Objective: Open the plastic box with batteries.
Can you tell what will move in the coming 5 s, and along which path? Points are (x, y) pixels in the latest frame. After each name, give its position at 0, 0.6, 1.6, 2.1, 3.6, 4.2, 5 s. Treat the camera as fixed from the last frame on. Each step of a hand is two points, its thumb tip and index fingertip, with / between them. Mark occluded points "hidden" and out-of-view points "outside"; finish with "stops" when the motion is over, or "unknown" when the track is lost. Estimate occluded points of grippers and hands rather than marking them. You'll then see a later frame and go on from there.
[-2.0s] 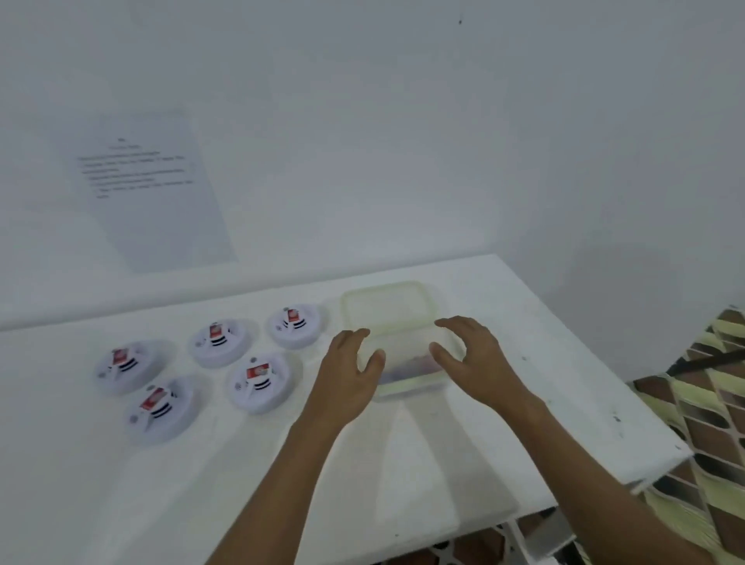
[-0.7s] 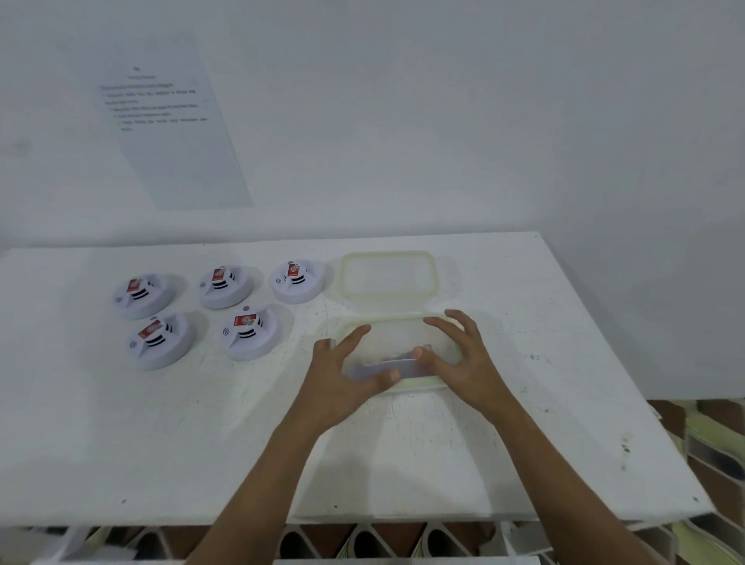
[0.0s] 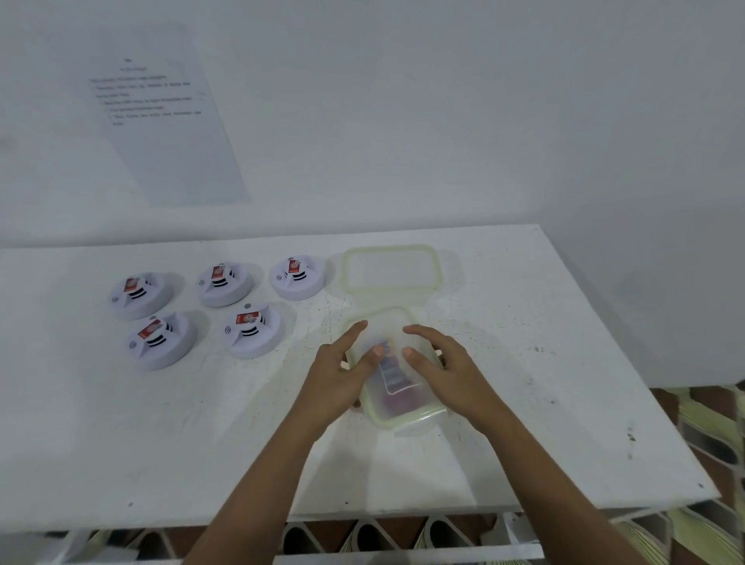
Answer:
clear plastic battery box: (397, 375) (397, 375) (394, 360) (392, 344) (393, 334) stops
green-rimmed clear lid: (396, 367) (396, 370) (394, 353) (391, 333) (403, 428) stops
left hand: (382, 343)/(368, 315) (386, 349)/(376, 325) (374, 335)/(361, 310) (371, 325)/(353, 307) (371, 337)/(348, 307) (372, 252)/(355, 240) (387, 271)/(359, 236)
right hand: (403, 347)/(399, 326) (402, 350)/(405, 333) (408, 329)/(409, 309) (427, 332)/(431, 304) (423, 353)/(436, 308) (409, 260)/(420, 244) (404, 250)/(412, 223)

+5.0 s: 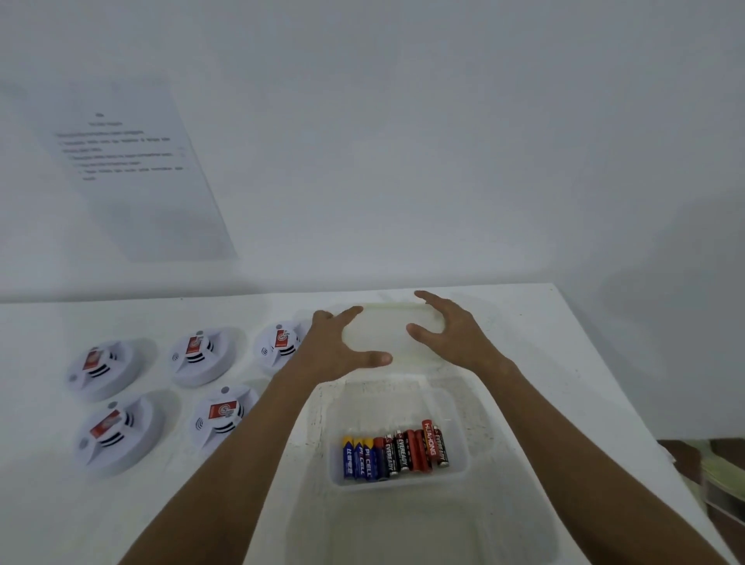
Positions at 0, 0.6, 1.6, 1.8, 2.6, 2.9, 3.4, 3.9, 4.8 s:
second green-rimmed clear lid: (393, 334) (391, 326) (396, 330) (388, 331) (407, 435) outside outside outside outside
left hand: (388, 353)/(356, 304) (384, 314)/(379, 293) (388, 301)/(377, 270) (379, 305)/(366, 279) (384, 452)/(342, 380) outside/(349, 529) outside/(343, 530) outside/(330, 492) (374, 383)/(359, 352)
right hand: (408, 325)/(417, 291) (395, 309)/(399, 293) (390, 316)/(388, 292) (397, 312)/(406, 287) (452, 433)/(460, 372) outside/(470, 516) outside/(459, 516) outside/(461, 488) (412, 381)/(418, 354)

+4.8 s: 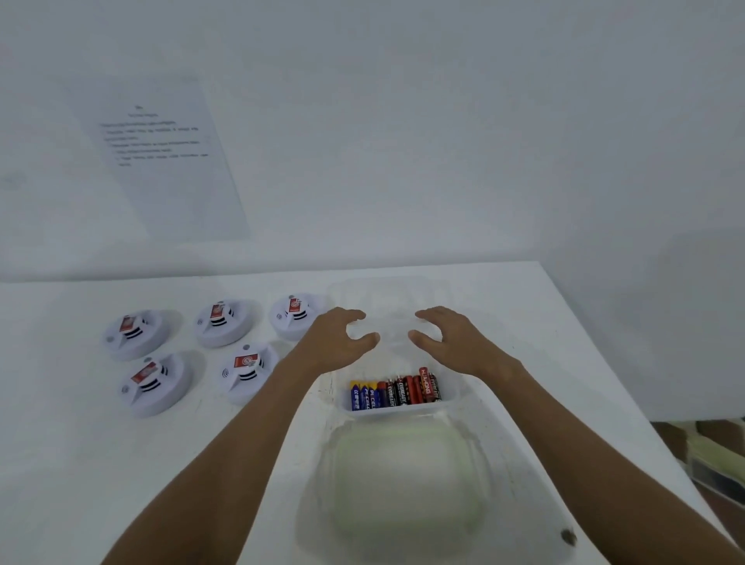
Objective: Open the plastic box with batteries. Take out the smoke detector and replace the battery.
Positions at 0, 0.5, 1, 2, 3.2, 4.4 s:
second clear plastic box: (388, 305) (388, 323) stops
white round smoke detector: (249, 372) (249, 372) (249, 372) (249, 372) (253, 367) (228, 356)
left hand: (378, 334)/(364, 312) (353, 351)/(355, 331) (355, 349)/(359, 329) (349, 333)/(346, 316) (233, 403)/(235, 358) (202, 382)/(206, 333)
right hand: (411, 333)/(416, 314) (418, 354)/(418, 333) (425, 348)/(422, 337) (418, 331)/(419, 315) (242, 411)/(254, 335) (217, 403)/(225, 321)

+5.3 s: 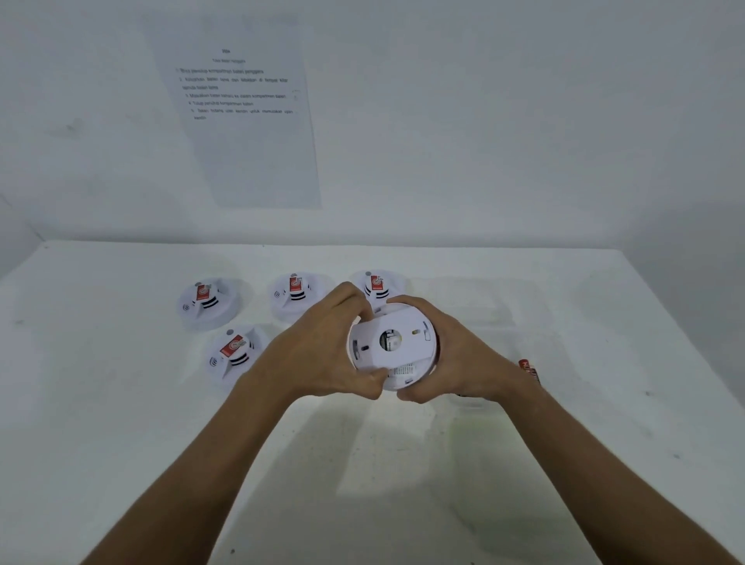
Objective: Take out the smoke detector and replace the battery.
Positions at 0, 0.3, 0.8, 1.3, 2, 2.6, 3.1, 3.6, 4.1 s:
white round smoke detector: (392, 346) (421, 331) (455, 334) (501, 328) (518, 329) (536, 306) (544, 298) (547, 298) (539, 296)
white detector mounting plate: (391, 340) (385, 327) (357, 388) (371, 385) stops
green battery: hidden hidden (431, 334) (478, 326) (497, 325) (491, 274) (449, 308) (450, 314) (450, 314)
black battery: hidden hidden (443, 335) (489, 327) (504, 327) (523, 304) (532, 295) (535, 294) (529, 291)
left hand: (383, 376)/(370, 324) (384, 364)/(363, 322) (366, 412)/(341, 368) (472, 345)/(480, 301) (490, 338)/(500, 300) (479, 276)/(479, 272) (453, 298)/(454, 301) (464, 280)/(466, 277) (525, 307)/(526, 274)
right hand: (404, 390)/(386, 309) (422, 379)/(406, 298) (464, 385)/(440, 304) (504, 376)/(486, 295) (517, 376)/(504, 299) (530, 352)/(525, 281) (539, 342)/(534, 274) (540, 343)/(536, 274) (533, 340)/(529, 268)

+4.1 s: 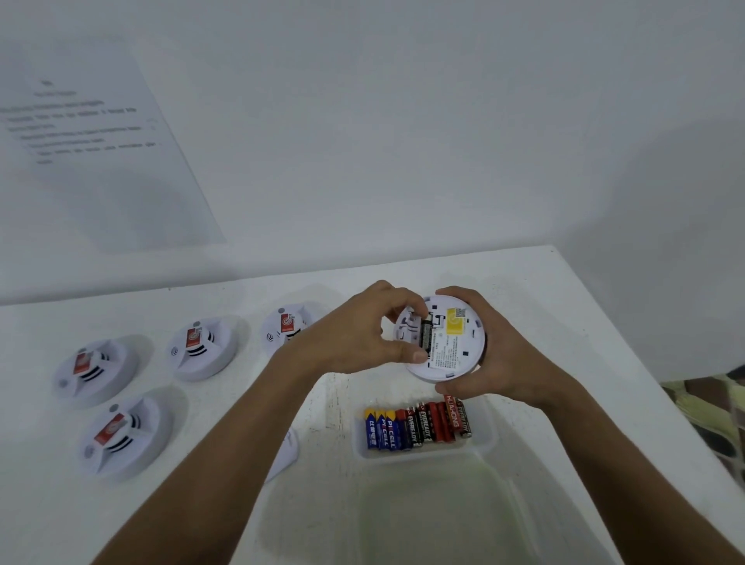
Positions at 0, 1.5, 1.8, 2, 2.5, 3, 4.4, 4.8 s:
white round smoke detector: (441, 338) (489, 340) (534, 370) (550, 397) (546, 416) (525, 411) (554, 406) (539, 403)
black battery: (426, 335) (373, 351) stops
red battery: (453, 411) (453, 411) (453, 411) (452, 411) (454, 404) (503, 394) (534, 398) (519, 395)
red battery: (445, 421) (445, 421) (445, 421) (445, 421) (445, 421) (445, 421) (441, 416) (433, 370)
left hand: (427, 352)/(430, 311) (381, 335)/(379, 323) (459, 389)/(447, 364) (463, 412)/(450, 377) (466, 404)/(457, 393) (512, 385)/(512, 365) (459, 424)/(441, 418) (445, 372)/(441, 361)
right hand: (441, 388)/(433, 303) (485, 390)/(483, 305) (527, 425)/(525, 332) (544, 457)/(542, 356) (539, 476)/(537, 373) (515, 467)/(512, 363) (548, 464)/(543, 367) (536, 463)/(525, 359)

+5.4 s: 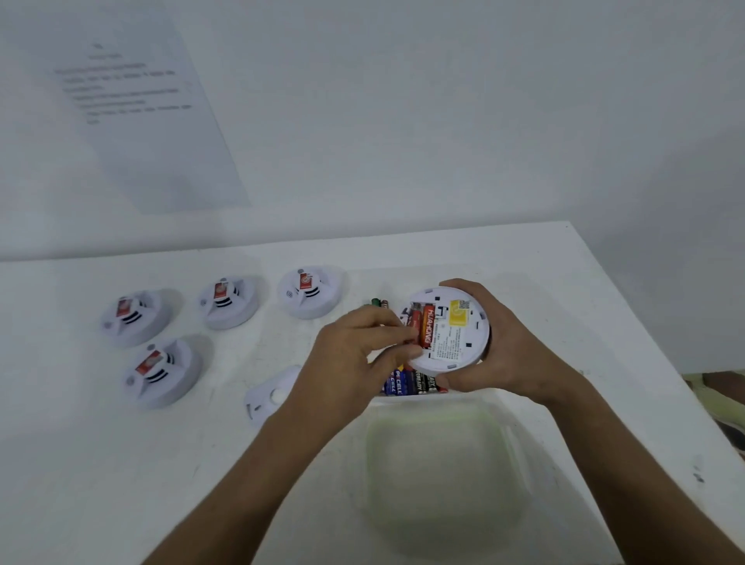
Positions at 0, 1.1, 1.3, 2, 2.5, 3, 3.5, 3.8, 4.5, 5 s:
white round smoke detector: (445, 330) (359, 357) (346, 367) (274, 386) (257, 381) (258, 381) (266, 354) (258, 347) (236, 355) (236, 354)
white detector mounting plate: (277, 396) (270, 398) (266, 399) (245, 390) (235, 383) (240, 380) (265, 355) hidden hidden hidden
red battery: (427, 325) (341, 354) (326, 366) hidden hidden hidden hidden hidden hidden hidden
red battery: (414, 324) (345, 350) (333, 359) hidden hidden hidden hidden hidden hidden hidden
left hand: (416, 347)/(417, 332) (289, 426)/(272, 372) (280, 426)/(255, 415) (237, 433)/(260, 361) (227, 422)/(250, 344) (220, 411)/(253, 348) (226, 360)/(228, 293) (229, 397)/(246, 307) (211, 401)/(234, 317) (211, 398)/(234, 316)
right hand: (440, 382)/(435, 296) (357, 417)/(354, 320) (340, 431)/(343, 328) (272, 443)/(274, 340) (260, 437)/(259, 337) (257, 437)/(247, 340) (268, 403)/(261, 311) (256, 402)/(265, 306) (239, 406)/(248, 312) (239, 404)/(250, 312)

